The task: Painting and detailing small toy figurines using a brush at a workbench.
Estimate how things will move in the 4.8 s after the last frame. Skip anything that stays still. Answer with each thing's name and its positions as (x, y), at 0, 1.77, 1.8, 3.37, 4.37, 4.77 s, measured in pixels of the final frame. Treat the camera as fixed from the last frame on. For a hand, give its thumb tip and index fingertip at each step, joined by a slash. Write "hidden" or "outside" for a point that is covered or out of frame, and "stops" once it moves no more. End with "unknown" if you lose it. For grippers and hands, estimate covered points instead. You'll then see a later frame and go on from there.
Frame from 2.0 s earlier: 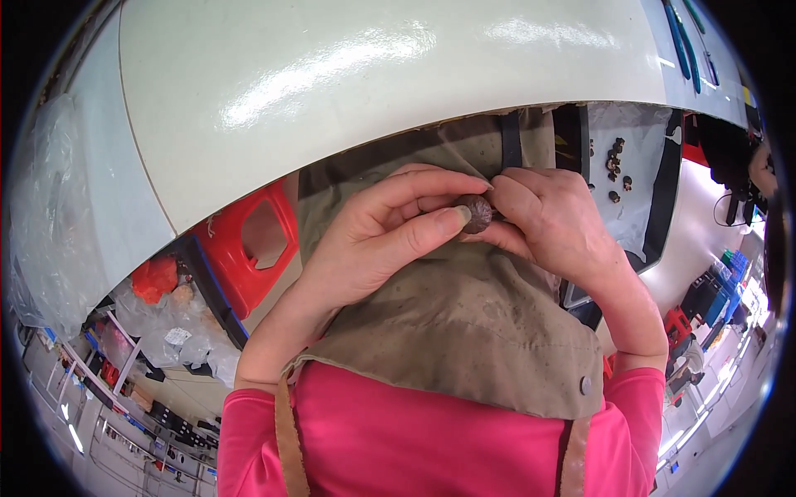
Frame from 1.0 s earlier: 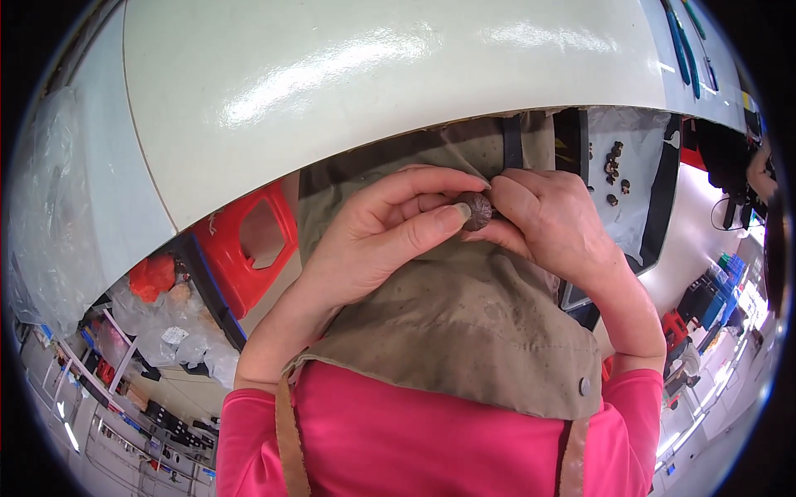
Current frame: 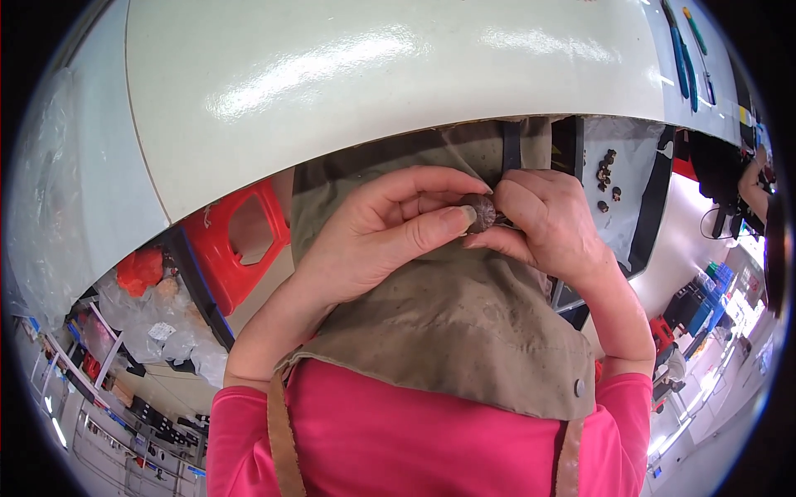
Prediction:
small dark brown toy figurine: (479, 212) (478, 222) (478, 221) (440, 213) (439, 205) (431, 217)
thin black metal-tipped detailing tool: (505, 221) (506, 226) (506, 226) (539, 238) (563, 235) (573, 234)
left hand: (456, 214)/(475, 183) (457, 230)/(478, 193) (457, 229)/(478, 193) (408, 211)/(428, 165) (455, 224)/(458, 148) (437, 238)/(431, 155)
right hand: (470, 246)/(509, 213) (471, 246)/(492, 214) (471, 245)/(492, 214) (449, 272)/(495, 238) (517, 293)/(507, 263) (556, 264)/(545, 218)

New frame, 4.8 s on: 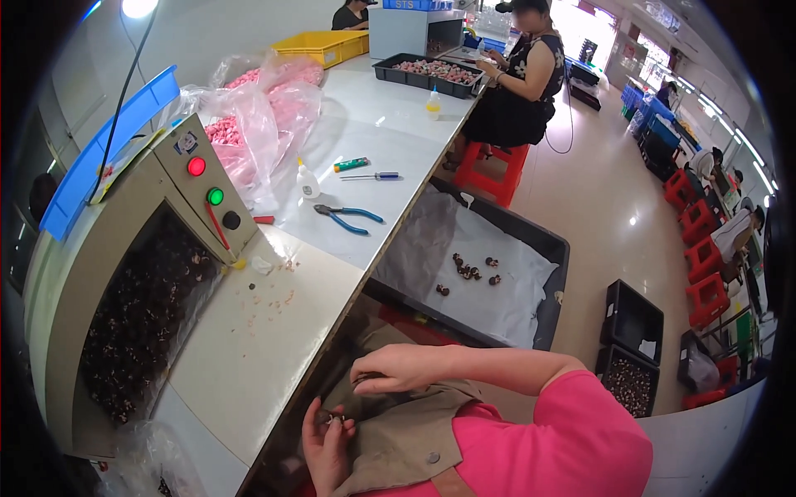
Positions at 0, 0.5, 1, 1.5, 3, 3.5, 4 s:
small dark brown toy figurine: (331, 419) (343, 430) (369, 392) (343, 371) (342, 382) (348, 388) (348, 392)
thin black metal-tipped detailing tool: (368, 376) (369, 410) (477, 317) (429, 305) (361, 370) (370, 381) (371, 388)
left hand: (336, 423)/(314, 401) (366, 424)/(328, 397) (373, 399)/(356, 375) (349, 376)/(340, 356) (324, 385)/(334, 372) (332, 388)/(343, 378) (338, 392)/(346, 381)
right hand: (361, 394)/(358, 383) (369, 426)/(358, 407) (460, 330)/(458, 311) (414, 311)/(414, 298) (366, 367)/(364, 367) (371, 383)/(372, 377) (368, 399)/(369, 385)

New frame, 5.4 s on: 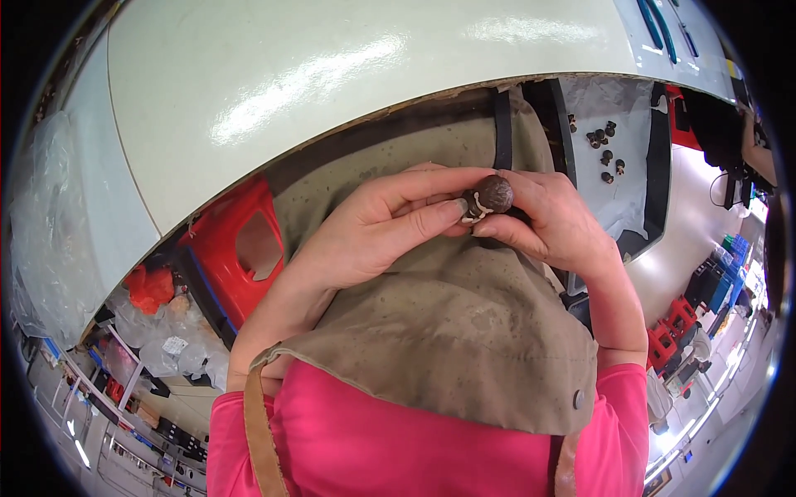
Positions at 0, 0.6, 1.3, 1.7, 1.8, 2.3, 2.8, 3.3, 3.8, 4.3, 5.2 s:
thin black metal-tipped detailing tool: (516, 215) (513, 216) (509, 212) (507, 217) (506, 217) hidden hidden hidden hidden (488, 221) hidden
left hand: (458, 204)/(485, 172) (458, 206)/(484, 173) (449, 200)/(479, 169) (451, 205)/(481, 173) (451, 206)/(481, 174) (455, 212)/(482, 187) (454, 205)/(482, 181) (452, 209)/(480, 184) (451, 207)/(481, 184) (446, 206)/(474, 182) (443, 208)/(473, 182)
right hand: (478, 231)/(485, 201) (473, 234)/(480, 207) (467, 233)/(472, 209) (462, 240)/(468, 216) (463, 241)/(468, 216) (464, 242)/(472, 215) (461, 239)/(470, 206) (459, 240)/(474, 210) (457, 242)/(468, 210) (482, 227)/(489, 207) (482, 225)/(496, 209)

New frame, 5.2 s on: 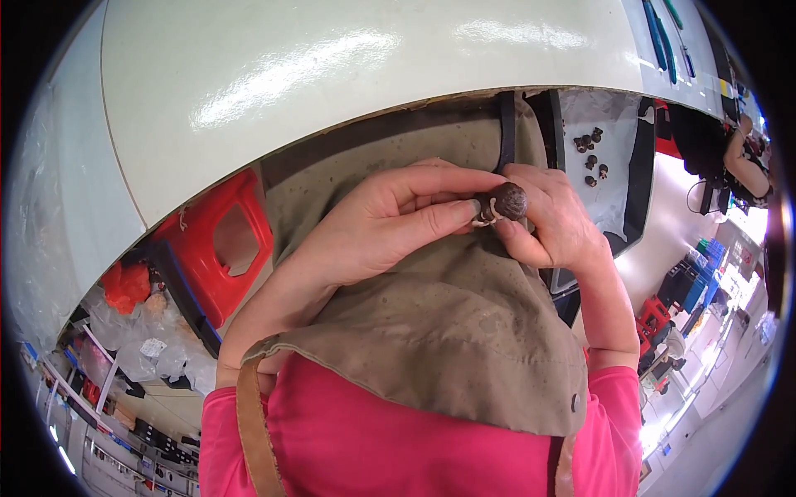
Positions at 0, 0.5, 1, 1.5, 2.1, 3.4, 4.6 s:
small dark brown toy figurine: (502, 204) (502, 204) (497, 203) (495, 190) (504, 177) (440, 163) (448, 162)
thin black metal-tipped detailing tool: hidden hidden (519, 225) (517, 208) (533, 201) (480, 180) (493, 177)
left hand: (470, 205)/(496, 180) (469, 205)/(494, 184) (467, 199)/(489, 179) (463, 187)/(482, 167) (477, 200)/(496, 139) (451, 194)/(430, 131) (455, 189)/(438, 127)
right hand: (499, 224)/(511, 208) (498, 223)/(505, 205) (493, 218)/(500, 198) (492, 210)/(506, 192) (486, 222)/(510, 189) (485, 197)/(485, 175) (504, 192)/(493, 191)

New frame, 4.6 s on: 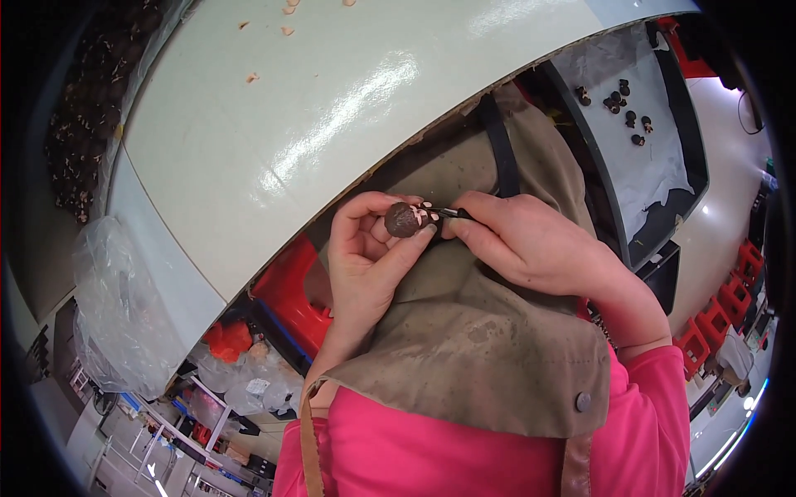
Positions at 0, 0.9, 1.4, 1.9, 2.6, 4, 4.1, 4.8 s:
small dark brown toy figurine: (408, 219) (404, 217) (408, 216) (410, 217) (406, 215) (402, 215) (404, 217) (426, 229)
thin black metal-tipped detailing tool: (459, 214) (454, 215) (454, 212) (454, 216) (453, 212) (452, 212) (452, 212) (499, 213)
left hand: (424, 238)/(388, 195) (418, 240)/(387, 199) (423, 238)/(390, 197) (425, 238)/(395, 198) (422, 236)/(392, 194) (417, 238)/(388, 195) (418, 239)/(389, 196) (420, 255)/(416, 196)

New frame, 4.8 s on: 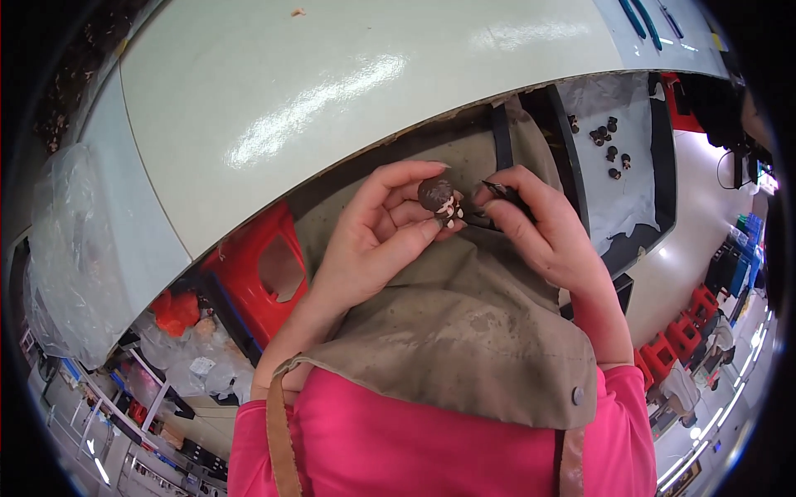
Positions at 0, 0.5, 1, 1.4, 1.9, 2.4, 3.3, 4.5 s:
small dark brown toy figurine: (440, 200) (442, 203) (440, 211) (443, 213) stops
thin black metal-tipped detailing tool: (510, 198) (501, 208) (477, 215) (474, 215) (473, 218) (476, 220) (474, 213) (489, 214)
left hand: (430, 225)/(435, 167) (431, 220)/(447, 174) (423, 217)/(447, 181) (429, 224)/(452, 187) (430, 231)/(455, 197) stops
right hand: (491, 210)/(484, 194) (486, 225)/(484, 203) (489, 218)/(480, 198) (483, 222)/(477, 199) (479, 227)/(479, 206) (487, 227)/(479, 200) (481, 220)/(474, 196) (469, 241)/(484, 206)

